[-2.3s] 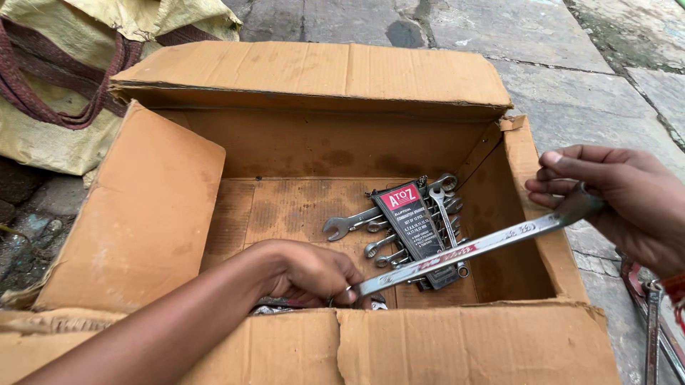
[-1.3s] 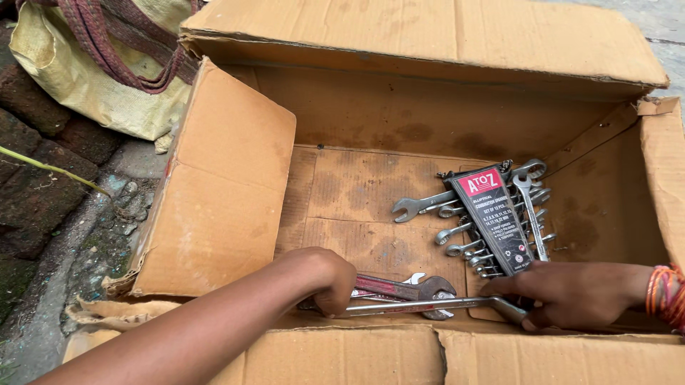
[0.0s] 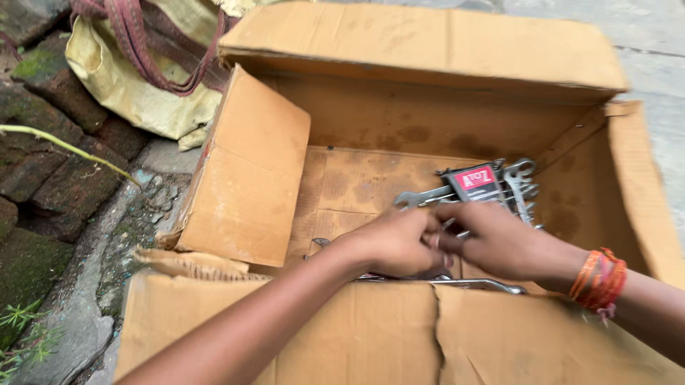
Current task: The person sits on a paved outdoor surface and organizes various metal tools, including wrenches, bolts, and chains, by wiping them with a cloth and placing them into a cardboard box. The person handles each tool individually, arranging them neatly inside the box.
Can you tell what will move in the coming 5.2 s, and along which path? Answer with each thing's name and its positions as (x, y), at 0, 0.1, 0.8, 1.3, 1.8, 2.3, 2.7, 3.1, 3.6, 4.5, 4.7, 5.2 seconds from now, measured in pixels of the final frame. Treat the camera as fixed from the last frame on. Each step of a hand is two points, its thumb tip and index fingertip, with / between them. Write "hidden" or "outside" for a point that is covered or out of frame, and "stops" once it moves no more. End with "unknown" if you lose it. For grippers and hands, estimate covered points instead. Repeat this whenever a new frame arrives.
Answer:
left hand: (441, 267)/(427, 256) (480, 236)/(484, 218) outside outside outside outside outside outside outside outside outside (573, 275)/outside
right hand: (432, 243)/(426, 225) (466, 209)/(453, 212) outside outside outside outside outside outside outside outside outside outside

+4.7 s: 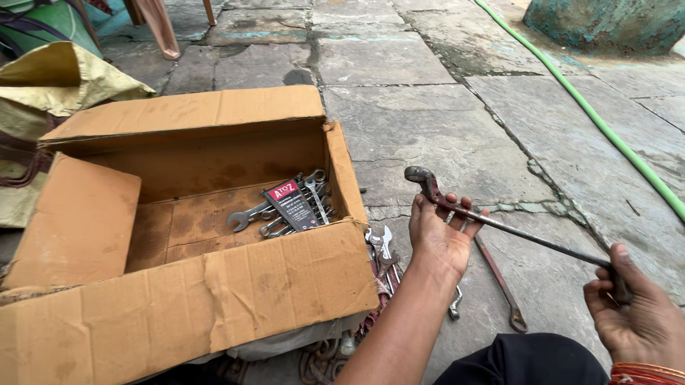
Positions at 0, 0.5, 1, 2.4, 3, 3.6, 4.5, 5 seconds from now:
dark steel ring spanner with red neck: (522, 234) (384, 228) (278, 196) (229, 269) (232, 265) (232, 262) (231, 264) (237, 261)
left hand: (419, 197)/(440, 195) (239, 213)/(294, 205) (162, 219)/(187, 208) (161, 256)/(157, 274) (179, 256)/(163, 263) (194, 249)/(197, 245) (198, 250)/(203, 245) (224, 246)/(224, 243)
right hand: (622, 251)/(612, 257) (510, 219)/(502, 230) (358, 162)/(361, 156) (285, 258)/(296, 255) (284, 248)/(291, 242) (284, 245)/(293, 242) (282, 242)/(289, 241) (277, 233)/(281, 233)

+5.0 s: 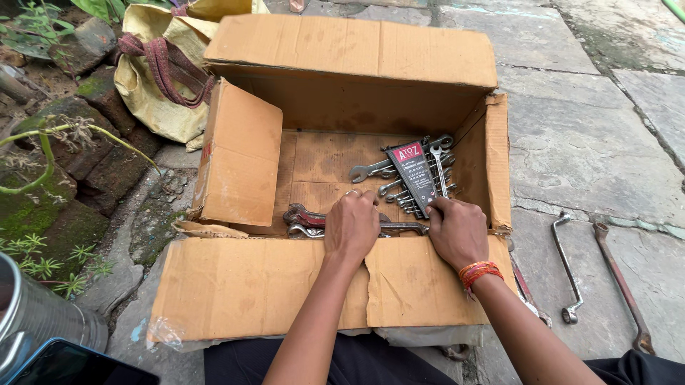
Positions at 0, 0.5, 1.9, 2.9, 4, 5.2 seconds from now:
slim silver offset ring spanner: (566, 266) (566, 266) (560, 285) (636, 272) (459, 169) (373, 224)
left hand: (372, 206)/(370, 202) (407, 215)/(402, 222) (581, 323)/(595, 305) (648, 272)/(638, 258) (439, 181)/(400, 165) (322, 236)/(319, 227)
right hand: (430, 206)/(431, 207) (453, 218)/(451, 209) (580, 333)/(592, 318) outside (553, 198)/(547, 192) (417, 226)/(417, 226)

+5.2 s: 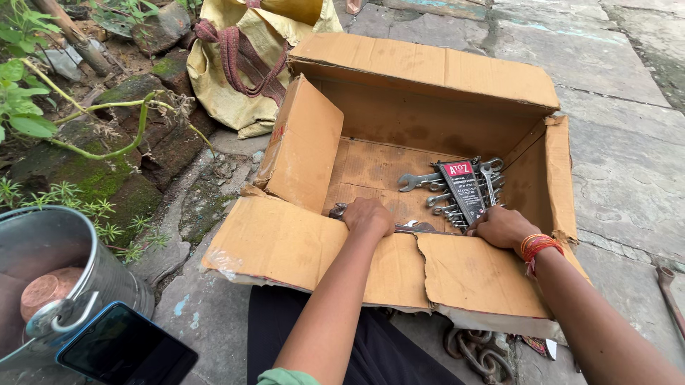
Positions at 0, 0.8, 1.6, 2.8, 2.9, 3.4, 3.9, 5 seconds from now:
left hand: (381, 229)/(377, 221) (382, 235)/(372, 223) (387, 231)/(374, 221) (437, 201)/(436, 197) (446, 201)/(446, 197) (595, 225)/(595, 219) outside (647, 366)/outside
right hand: (472, 232)/(470, 233) (470, 238)/(469, 236) (469, 240)/(466, 231) (503, 213)/(506, 211) (510, 214)/(513, 210) (600, 227)/(600, 223) outside (639, 372)/outside

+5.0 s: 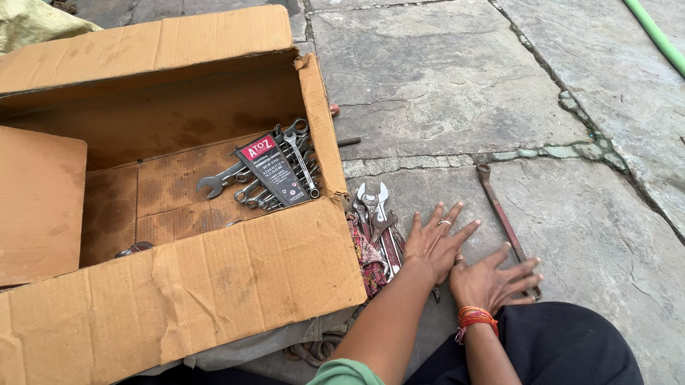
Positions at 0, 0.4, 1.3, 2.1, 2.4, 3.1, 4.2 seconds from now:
rusty red ring spanner: (506, 227) (510, 224) (480, 221) (466, 194) (452, 159) (194, 165) (190, 250)
left hand: (458, 255)/(480, 219) (479, 251)/(494, 219) (457, 203)/(472, 193) (427, 183)/(400, 153) (353, 129)/(358, 116) (107, 179)/(103, 182) (136, 266)/(148, 261)
right hand: (461, 260)/(510, 245) (476, 256)/(511, 257) (498, 239)/(496, 249) (544, 221)/(539, 224) (571, 183)/(539, 170) (263, 112)/(275, 122) (243, 226)/(268, 216)

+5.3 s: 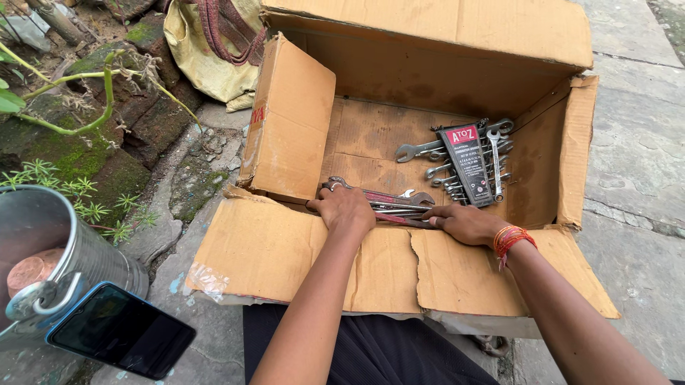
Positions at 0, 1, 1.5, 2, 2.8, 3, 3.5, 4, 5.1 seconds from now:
left hand: (363, 218)/(352, 203) (356, 208)/(355, 213) (377, 198)/(367, 201) (495, 195)/(495, 184) outside outside outside (642, 366)/(684, 326) (575, 370)/(569, 332)
right hand: (432, 221)/(423, 218) (423, 217)/(424, 214) (439, 214)/(444, 213) (499, 197)/(499, 183) outside outside outside (647, 343)/outside (581, 327)/(599, 315)

